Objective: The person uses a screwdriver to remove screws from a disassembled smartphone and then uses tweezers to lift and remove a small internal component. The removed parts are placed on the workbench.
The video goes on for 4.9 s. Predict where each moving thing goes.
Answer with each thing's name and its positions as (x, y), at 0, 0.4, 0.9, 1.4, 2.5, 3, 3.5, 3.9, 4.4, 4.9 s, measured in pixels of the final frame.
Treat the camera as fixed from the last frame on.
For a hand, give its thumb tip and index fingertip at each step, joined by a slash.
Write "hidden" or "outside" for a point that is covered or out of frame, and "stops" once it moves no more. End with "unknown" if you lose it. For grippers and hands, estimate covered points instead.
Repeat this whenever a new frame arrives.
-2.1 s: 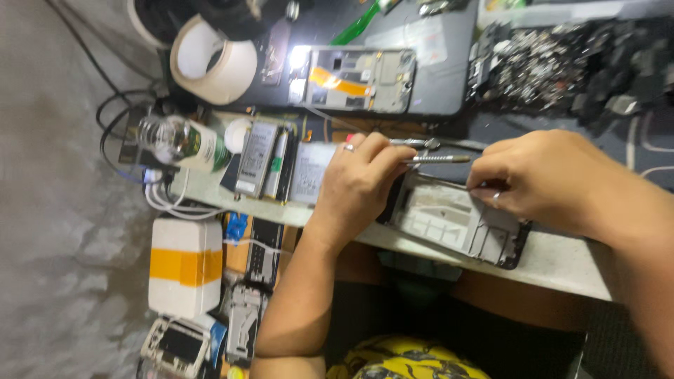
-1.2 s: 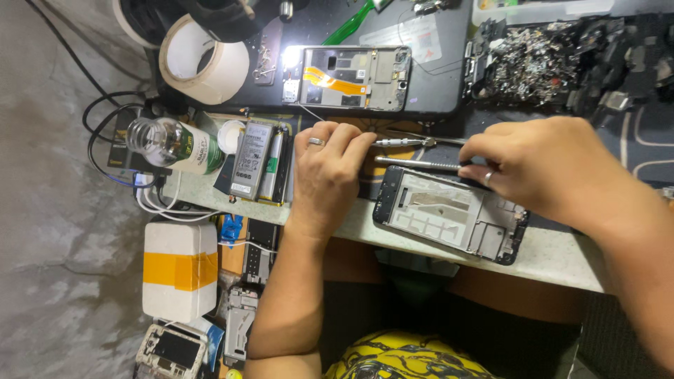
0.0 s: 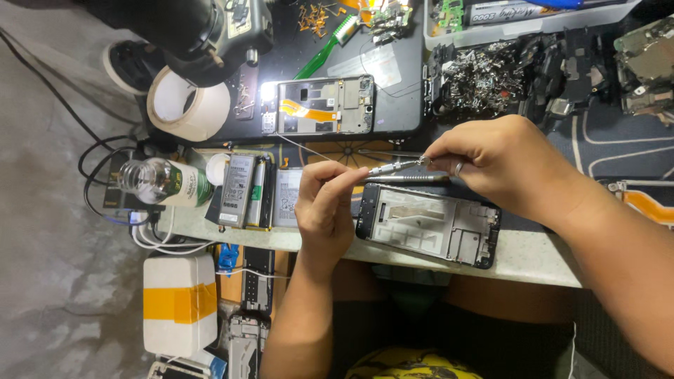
silver screwdriver with red cap: (379, 169) (389, 174) (391, 174) (320, 176) (339, 172) (352, 169) (345, 165) (346, 167) (348, 165) (352, 165)
black phone frame with empty silver battery bay: (428, 225) (428, 225) (428, 225) (428, 225) (428, 225) (429, 228) (436, 210) (439, 206) (441, 207) (441, 214)
metal blade tool with ribbed handle: (406, 179) (406, 179) (401, 178) (394, 176) (389, 154) (395, 148) stops
left hand: (352, 177)/(360, 167) (369, 184)/(374, 171) (367, 181)/(376, 169) (307, 179)/(266, 165) (339, 176)/(314, 153) (358, 167)/(345, 153) (348, 171)/(324, 155) (351, 173)/(326, 154) (352, 173)/(328, 152) (360, 167)/(342, 150)
right hand: (443, 167)/(430, 153) (442, 169)/(429, 154) (442, 176)/(429, 158) (421, 198)/(423, 181) (450, 173)/(441, 171) (417, 206)/(419, 186) (435, 180)/(426, 161) (460, 171)/(425, 161) (455, 171)/(417, 162) (455, 175)/(418, 171)

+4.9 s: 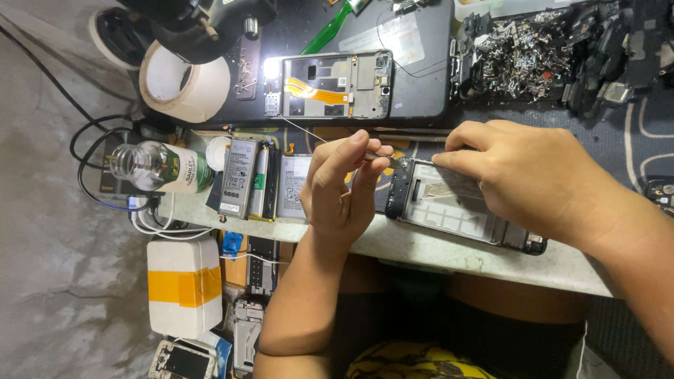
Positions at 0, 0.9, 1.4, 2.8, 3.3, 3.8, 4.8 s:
silver screwdriver with red cap: (372, 156) (390, 146) (398, 151) (411, 158) (405, 154) (403, 147) (407, 153)
black phone frame with empty silver battery bay: (463, 208) (469, 209) (467, 212) (472, 218) (469, 217) (474, 216) (478, 215)
left hand: (379, 157)/(361, 137) (397, 144)/(382, 127) (404, 154)/(388, 123) (413, 163)/(401, 140) (410, 160)/(394, 127) (410, 151)/(394, 122) (418, 157)/(400, 125)
right hand: (484, 167)/(442, 161) (476, 177)/(438, 160) (480, 184)/(436, 161) (467, 187)/(422, 166) (467, 187)/(424, 164) (477, 177)/(428, 162) (478, 180)/(433, 156)

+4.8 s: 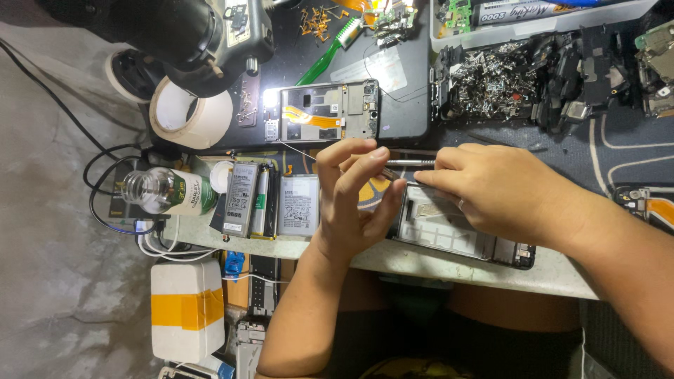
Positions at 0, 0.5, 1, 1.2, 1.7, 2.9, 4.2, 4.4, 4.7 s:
silver screwdriver with red cap: (388, 173) (385, 175) (387, 175) (389, 177) (364, 168) (381, 177) (369, 174) stops
left hand: (399, 177)/(379, 149) (399, 178)/(378, 153) (398, 178)/(379, 154) (395, 177)/(380, 154) (385, 177)/(342, 142) (401, 189)/(357, 154) (383, 173)/(358, 147) stops
right hand: (457, 195)/(415, 175) (458, 195)/(420, 173) (456, 194)/(417, 177) (456, 196)/(416, 179) (448, 193)/(417, 179) (426, 206)/(419, 189) (456, 193)/(420, 185) stops

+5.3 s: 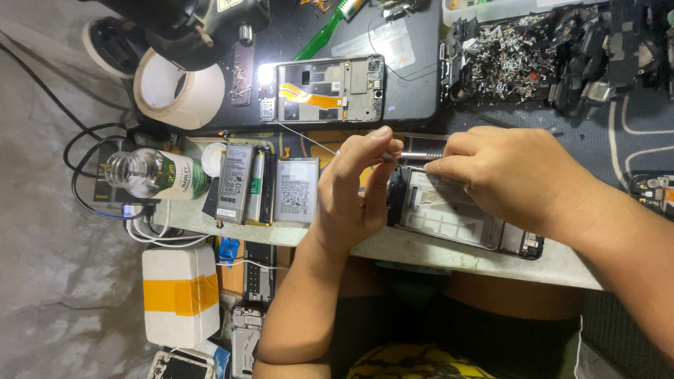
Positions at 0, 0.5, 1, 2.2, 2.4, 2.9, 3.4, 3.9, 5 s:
silver screwdriver with red cap: (389, 157) (378, 151) (381, 154) (385, 157) (384, 154) (370, 156) (380, 161) (355, 171) (374, 172)
left hand: (390, 158)/(382, 129) (396, 153)/(369, 123) (389, 158)/(369, 131) (393, 156)/(381, 131) (389, 157)/(375, 130) (389, 170)/(336, 127) (404, 176)/(352, 130) (373, 170)/(334, 149) (387, 165)/(365, 152)
right hand: (469, 181)/(429, 168) (467, 180)/(429, 167) (470, 180)/(430, 167) (465, 178)/(427, 167) (460, 180)/(428, 167) (429, 189)/(431, 174) (429, 191)/(441, 177) (453, 180)/(437, 172) (468, 166)/(440, 165)

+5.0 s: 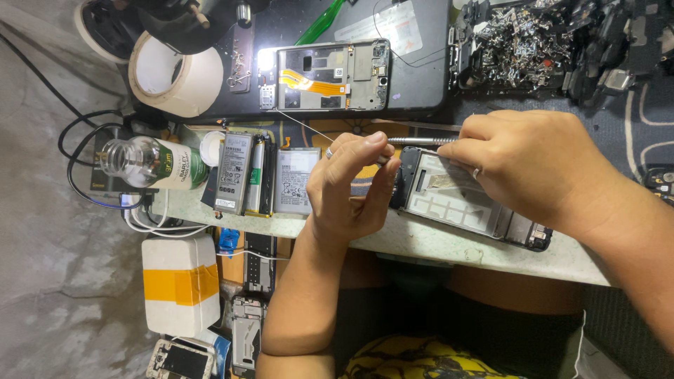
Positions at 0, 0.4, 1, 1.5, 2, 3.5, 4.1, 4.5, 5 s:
silver screwdriver with red cap: (382, 160) (397, 163) (387, 158) (385, 162) (392, 161) (389, 156) (390, 156) (386, 153) (378, 148)
left hand: (396, 153)/(374, 138) (399, 160)/(389, 146) (399, 156)/(380, 135) (397, 158)/(375, 140) (401, 161)/(385, 141) (391, 155)/(380, 133) (405, 154)/(389, 125) (395, 157)/(383, 127) (395, 151)/(368, 117)
right hand: (479, 155)/(450, 154) (478, 154)/(449, 153) (478, 155)/(451, 154) (483, 158)/(452, 154) (482, 158)/(451, 155) (483, 159)/(454, 156) (441, 192)/(440, 171) (440, 192)/(437, 169) (434, 188)/(433, 166)

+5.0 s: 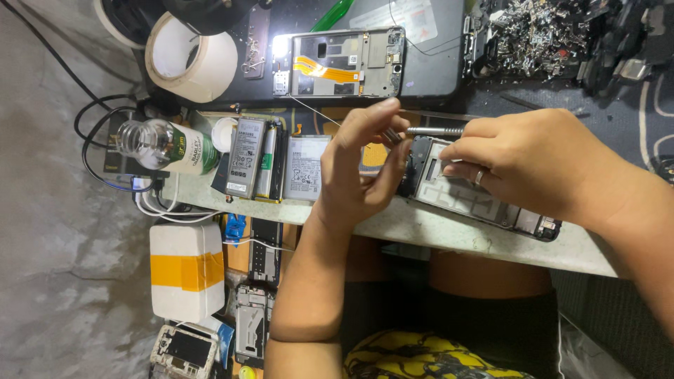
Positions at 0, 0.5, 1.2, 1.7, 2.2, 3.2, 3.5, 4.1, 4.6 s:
silver screwdriver with red cap: (392, 135) (389, 139) (386, 141) (402, 146) (391, 152) (413, 157) (402, 159) (404, 159) (416, 163)
left hand: (408, 139)/(385, 101) (408, 153)/(354, 104) (410, 156)/(353, 113) (423, 161)/(380, 116) (408, 152)/(378, 127) (420, 156)/(406, 132) (411, 157)/(392, 136) (414, 158)/(396, 137) (418, 163)/(406, 143)
right hand: (445, 179)/(445, 157) (450, 181)/(449, 163) (448, 172)/(458, 164) (447, 184)/(434, 163) (456, 180)/(446, 157) (457, 174)/(452, 156) (489, 163)/(455, 146) stops

